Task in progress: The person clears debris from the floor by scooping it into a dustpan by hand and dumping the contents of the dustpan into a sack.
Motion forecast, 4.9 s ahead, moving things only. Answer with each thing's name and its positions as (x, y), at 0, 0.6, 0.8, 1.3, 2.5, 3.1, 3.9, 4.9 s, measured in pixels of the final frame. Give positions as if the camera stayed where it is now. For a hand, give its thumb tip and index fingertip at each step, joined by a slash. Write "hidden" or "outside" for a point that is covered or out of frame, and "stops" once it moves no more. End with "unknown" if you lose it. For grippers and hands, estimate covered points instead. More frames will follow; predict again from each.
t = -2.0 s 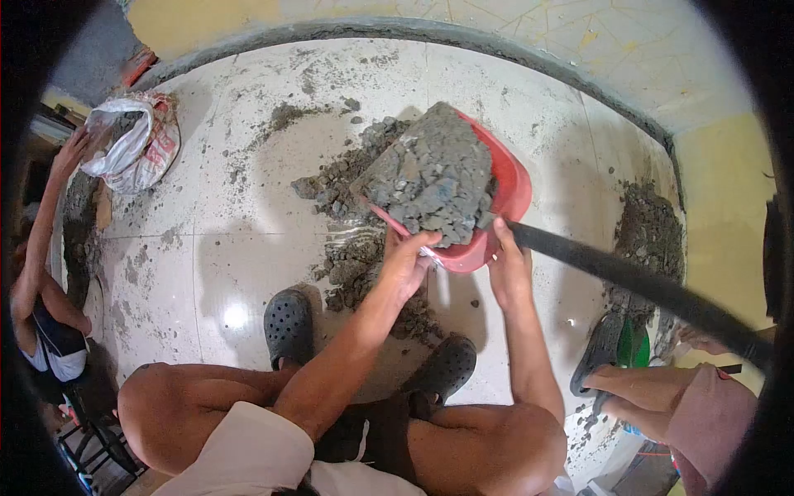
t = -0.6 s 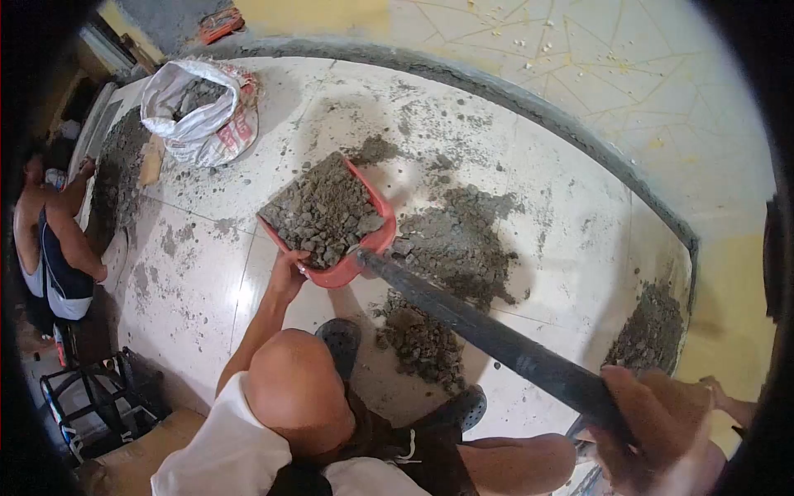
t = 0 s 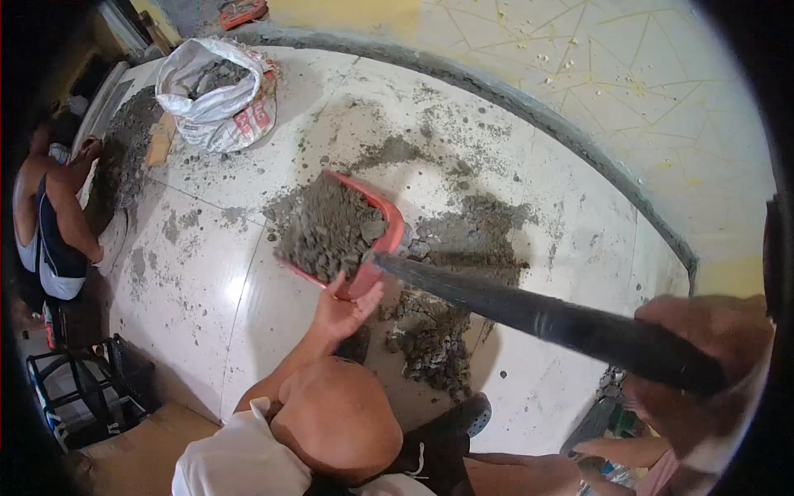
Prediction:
red dustpan with long black handle: (347, 236) (342, 205) (331, 212) (197, 161) (149, 78) (152, 69) (160, 47) (179, 4)
left hand: (338, 269)/(369, 275) (348, 213)/(372, 225) (357, 230)/(364, 237) (264, 186)/(269, 188) (162, 91)/(175, 100) (159, 73)/(170, 90) (161, 44)/(147, 63) (177, 2)/(155, 25)
right hand: (631, 372)/(651, 332) (649, 357)/(659, 304) (617, 438)/(634, 381) (474, 458)/(477, 132) outside outside outside (480, 33)/(470, 50)

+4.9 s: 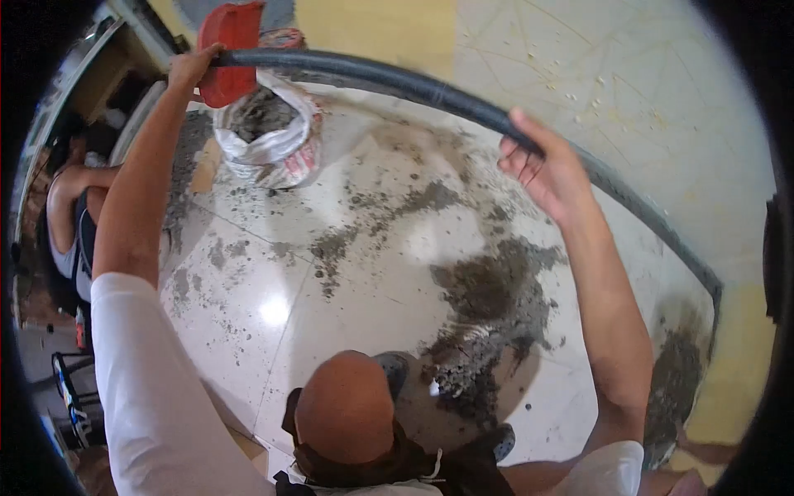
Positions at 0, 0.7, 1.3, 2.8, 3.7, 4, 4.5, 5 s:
red dustpan with long black handle: (231, 56) (631, 330) (619, 389) (585, 411) (574, 382) (598, 356) (589, 331) (585, 324)
pile of grey cement rubble: (496, 291) (496, 291) (496, 291) (520, 320) (510, 311) (511, 311) (517, 302) (512, 297)
left hand: (223, 43)/(201, 63) (596, 320)/(595, 297) (480, 407)/(509, 409) (437, 412)/(470, 403) (465, 326)/(446, 292) (474, 343)/(452, 299) (482, 326)/(462, 285) (475, 298)/(451, 265)
right hand: (518, 112)/(509, 128) (707, 312)/(695, 314) (695, 371)/(686, 385) (648, 412)/(642, 415) (602, 414)/(598, 411) (628, 382)/(627, 378) (620, 336)/(627, 328) (618, 328)/(625, 317)

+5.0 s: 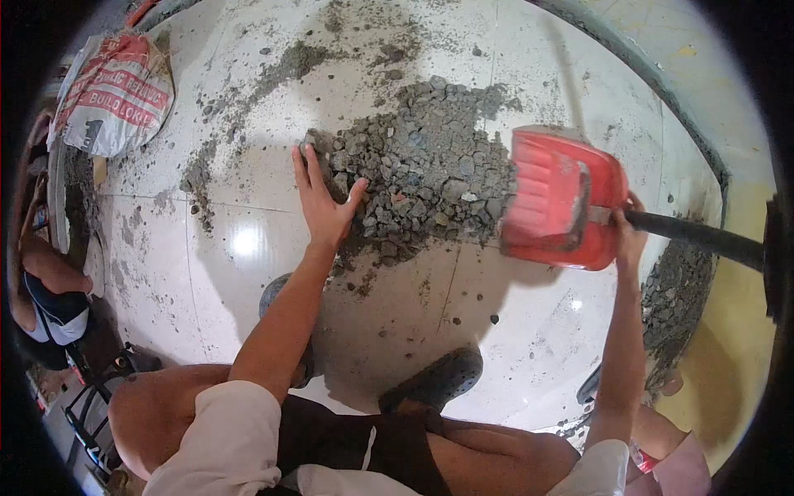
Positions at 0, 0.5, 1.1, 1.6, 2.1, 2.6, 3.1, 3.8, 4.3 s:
red dustpan with long black handle: (564, 200) (538, 187) (499, 179) (498, 183) (492, 187) (509, 179) (532, 189) (393, 116) (291, 31)
pile of grey cement rubble: (419, 167) (418, 166) (452, 164) (478, 175) (467, 180) (492, 169) (532, 181) (368, 108) (242, 34)
left hand: (364, 180)/(308, 144) (380, 173)/(330, 135) (448, 170)/(401, 129) (467, 173)/(444, 140) (491, 272)/(494, 274) (517, 276)/(520, 273) (549, 244)/(558, 255) (470, 180)/(459, 203) (370, 49)/(345, 68)
right hand: (616, 208)/(626, 192) (585, 197)/(604, 178) (540, 187)/(557, 164) (533, 194)/(560, 168) unknown

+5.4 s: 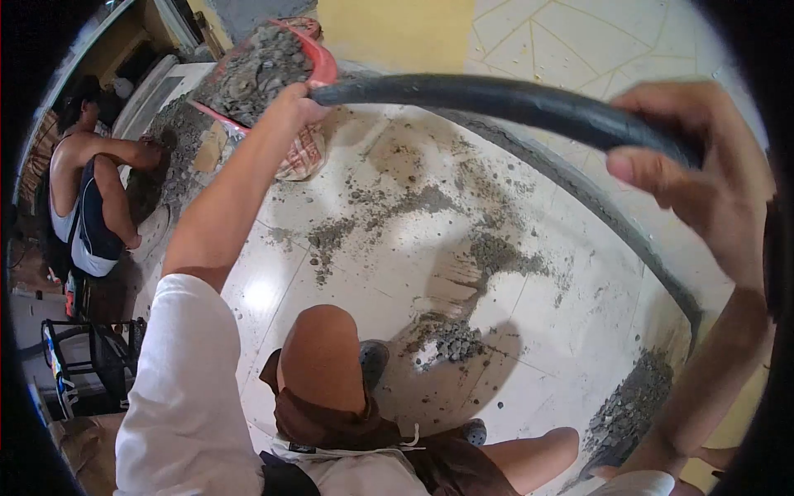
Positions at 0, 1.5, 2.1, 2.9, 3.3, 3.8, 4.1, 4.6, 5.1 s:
red dustpan with long black handle: (273, 77) (225, 62) (322, 22) (398, 144) (462, 235) (509, 154) (529, 182) (546, 216) (314, 190)
pile of grey cement rubble: (256, 74) (240, 103) hidden hidden hidden hidden hidden hidden hidden
left hand: (314, 84)/(309, 82) (219, 56)/(221, 57) (454, 32)/(452, 37) (356, 316)/(342, 313) (407, 336)/(390, 330) (409, 342)/(389, 334) (401, 341)/(383, 332) (410, 331)/(398, 322) (406, 368)/(392, 353)
right hand: (619, 160)/(638, 100) (396, 100)/(383, 132) (516, 199)/(530, 177) (488, 272)/(495, 246) (530, 392)/(545, 365) (572, 304)/(584, 283) (561, 316)/(573, 291) (570, 382)/(585, 361) (439, 295)/(440, 274)

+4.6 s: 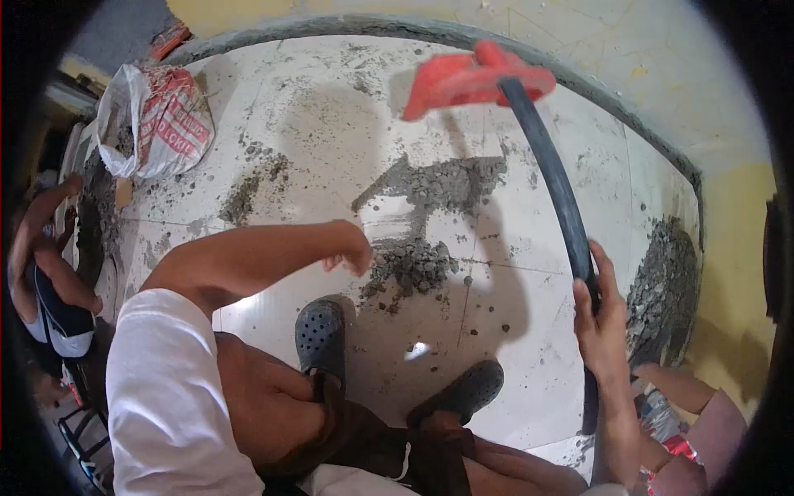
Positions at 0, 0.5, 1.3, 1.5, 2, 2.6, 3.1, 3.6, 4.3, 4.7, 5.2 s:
red dustpan with long black handle: (474, 82) (202, 176) (249, 110) (230, 157) (419, 174) (403, 38) (483, 126) (491, 51) (601, 93) (624, 142) (574, 161)
left hand: (352, 273)/(337, 268) (358, 321)/(339, 308) (370, 321)/(352, 310) (374, 322)/(359, 311) (359, 311)/(345, 301) (375, 307)/(358, 299) (359, 294)/(349, 283) (347, 302)/(335, 291) (363, 279)/(351, 270) (354, 278)/(350, 268) (364, 270)/(354, 259)
right hand: (579, 280)/(593, 241) (332, 211)/(329, 185) (403, 183)/(422, 187) (348, 204)/(366, 202) (601, 248)/(614, 264) (489, 135)/(502, 147) (600, 296)/(611, 303) (561, 152)/(565, 157) (662, 262)/(664, 252) (646, 204)/(645, 200) (677, 315)/(660, 296)

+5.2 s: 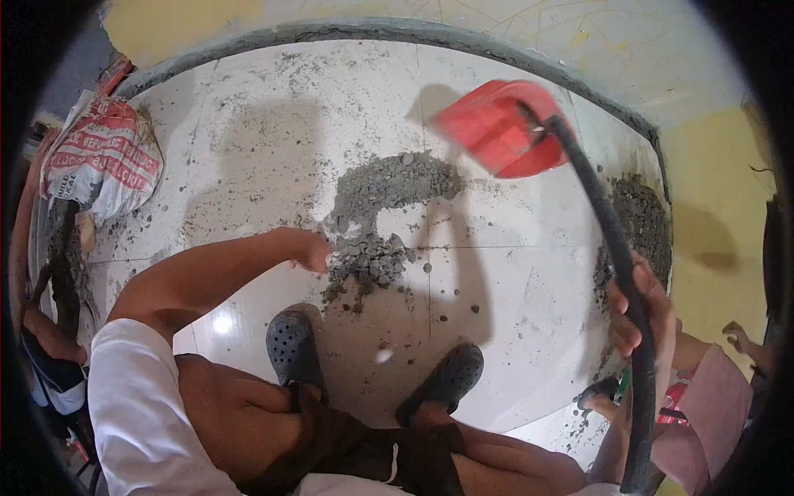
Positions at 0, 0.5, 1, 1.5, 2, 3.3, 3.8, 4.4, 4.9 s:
red dustpan with long black handle: (506, 128) (565, 183) (579, 202) (586, 229) (568, 241) (538, 206) (491, 184) (485, 168) (446, 180)
small pile of grey cement gravel: (391, 184) (391, 184) (391, 184) (408, 191) (395, 194) stops
left hand: (321, 275)/(311, 266) (304, 277)/(299, 268) (396, 288)/(370, 230) (426, 224)/(418, 191) (464, 331)/(477, 309) (375, 213)/(329, 193) (369, 190)/(338, 175) (365, 190)/(341, 174) (384, 184)/(354, 169)
right hand: (645, 265)/(623, 249) (693, 172)/(661, 150) (649, 190)/(650, 188) (652, 222)/(651, 225) (642, 248)/(641, 256) (590, 214)/(589, 209) (542, 174)/(543, 174) (531, 157)/(535, 158) (492, 176)/(492, 171)

